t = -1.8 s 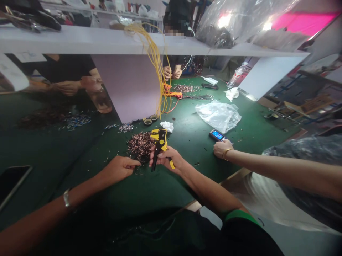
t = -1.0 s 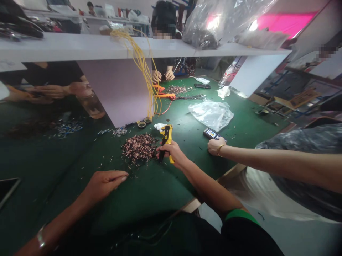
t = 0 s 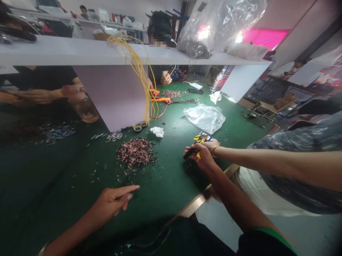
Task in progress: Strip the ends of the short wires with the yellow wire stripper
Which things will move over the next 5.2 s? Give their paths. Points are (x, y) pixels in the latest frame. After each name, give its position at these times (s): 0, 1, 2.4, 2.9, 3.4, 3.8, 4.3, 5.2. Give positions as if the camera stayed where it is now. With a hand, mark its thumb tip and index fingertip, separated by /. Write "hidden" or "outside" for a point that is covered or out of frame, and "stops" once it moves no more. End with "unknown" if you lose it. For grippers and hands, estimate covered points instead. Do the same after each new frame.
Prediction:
yellow and black wire stripper: (198, 144) (160, 144) (162, 150) stops
short black wire: (135, 191) (139, 189) (138, 175) (137, 169) (139, 163) hidden hidden (120, 181)
left hand: (132, 196)/(139, 188) (141, 191)/(143, 190) (139, 182)/(142, 176) (138, 183)/(136, 190) (128, 174)/(131, 171) (114, 173)/(131, 162) (123, 173)/(138, 163) (131, 178)/(141, 169)
right hand: (192, 147)/(193, 146) (161, 151)/(161, 146) (147, 168)/(149, 159) (131, 175)/(126, 178) (134, 164)/(137, 175) (118, 182)/(118, 186) (96, 191)/(103, 189) (95, 195)/(115, 194)

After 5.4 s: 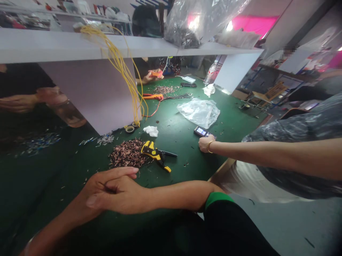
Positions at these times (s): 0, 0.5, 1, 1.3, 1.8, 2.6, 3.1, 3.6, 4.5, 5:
yellow and black wire stripper: (156, 153) (156, 153) (156, 153) (156, 153) (156, 153) (156, 153) (153, 152) (156, 152) (144, 155) (141, 158)
short black wire: (110, 191) (107, 185) (105, 180) (118, 151) (132, 154) hidden hidden hidden hidden hidden
left hand: (123, 185)/(135, 174) (121, 191)/(133, 178) (127, 184)/(133, 176) (106, 164)/(107, 156) (124, 180)/(129, 170) (108, 168)/(113, 164) (106, 165)/(112, 164) (106, 164)/(112, 163) (102, 161)/(107, 158) (93, 158)/(97, 157)
right hand: (84, 205)/(104, 207) (79, 210)/(94, 215) (90, 191)/(91, 208) (117, 151)/(103, 170) (119, 152)/(104, 154) (144, 154)/(139, 157) (156, 169)/(152, 153) (162, 163)/(159, 147) (144, 169)/(138, 157) (144, 174)/(137, 158)

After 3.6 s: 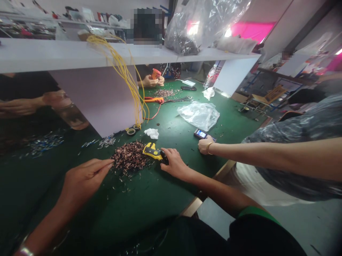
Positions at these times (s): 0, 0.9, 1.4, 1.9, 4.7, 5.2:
yellow and black wire stripper: (157, 154) (145, 156) (143, 160) (147, 159) (144, 161) (145, 161)
left hand: (109, 165)/(114, 164) (105, 162)/(109, 159) (96, 160)/(100, 158) (105, 164)/(111, 165) unknown
right hand: (163, 164)/(160, 149) (145, 170)/(139, 159) (145, 175)/(138, 160) (151, 172)/(143, 167) (148, 176)/(139, 171) (147, 177)/(138, 168)

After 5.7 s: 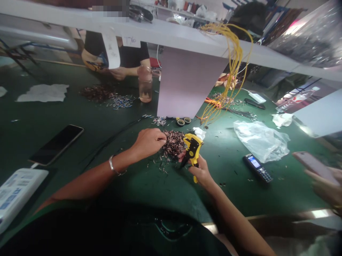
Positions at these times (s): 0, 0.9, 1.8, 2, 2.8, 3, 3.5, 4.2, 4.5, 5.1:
yellow and black wire stripper: (192, 152) (191, 152) (193, 152) (194, 151) (194, 152) (194, 152) (192, 151) (201, 135) (203, 131) (180, 126)
right hand: (190, 170)/(185, 154) (188, 169)/(183, 154) (190, 171)/(184, 154) (191, 170)/(185, 153) (190, 169)/(184, 154) (189, 169)/(184, 156) (187, 168)/(182, 151) (190, 152)/(189, 136) (191, 148)/(191, 129) (208, 133)/(207, 121)

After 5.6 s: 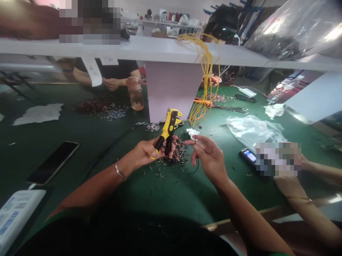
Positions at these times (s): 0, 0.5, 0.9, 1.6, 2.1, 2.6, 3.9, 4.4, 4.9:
yellow and black wire stripper: (169, 129) (164, 134) (159, 143) (163, 149) (169, 150) (172, 159) stops
short black wire: (198, 159) (196, 168) (192, 172) (191, 178) (191, 182) stops
left hand: (153, 157)/(178, 139) (155, 158)/(172, 146) (153, 171)/(169, 155) (159, 174)/(170, 156) (162, 172)/(169, 153) (160, 168)/(167, 153) (160, 169)/(166, 157) (159, 169)/(165, 159) (159, 169)/(162, 165)
right hand: (195, 145)/(193, 137) (187, 146)/(185, 141) (187, 149)/(183, 149) (182, 155)/(178, 157) (177, 156)/(178, 159) (178, 163)/(180, 165) (175, 160)/(179, 163) stops

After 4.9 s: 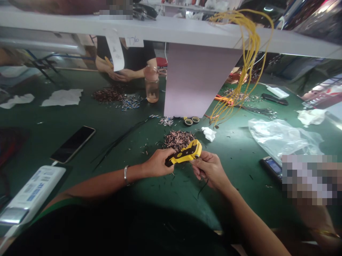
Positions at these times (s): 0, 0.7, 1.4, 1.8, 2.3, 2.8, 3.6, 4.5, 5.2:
yellow and black wire stripper: (184, 154) (181, 149) (177, 146) (183, 151) (186, 156) (187, 158) (183, 151) (179, 151) (178, 150)
short black wire: (204, 183) (204, 182) (205, 181) (203, 181) (202, 183) (201, 184) (206, 177) stops
left hand: (171, 165)/(174, 161) (171, 163)/(174, 160) (172, 169)/(179, 159) (174, 171)/(179, 161) (172, 167)/(177, 159) (171, 167)/(176, 162) (172, 170)/(178, 160) (164, 173)/(179, 170) (164, 173)/(176, 170)
right hand: (189, 160)/(193, 164) (190, 157)/(189, 158) (193, 155)/(194, 155) (192, 154)/(193, 157) (192, 161)/(194, 164) (195, 165)/(194, 166) (199, 150)/(199, 152) (200, 151)/(198, 153) (200, 152)/(198, 154)

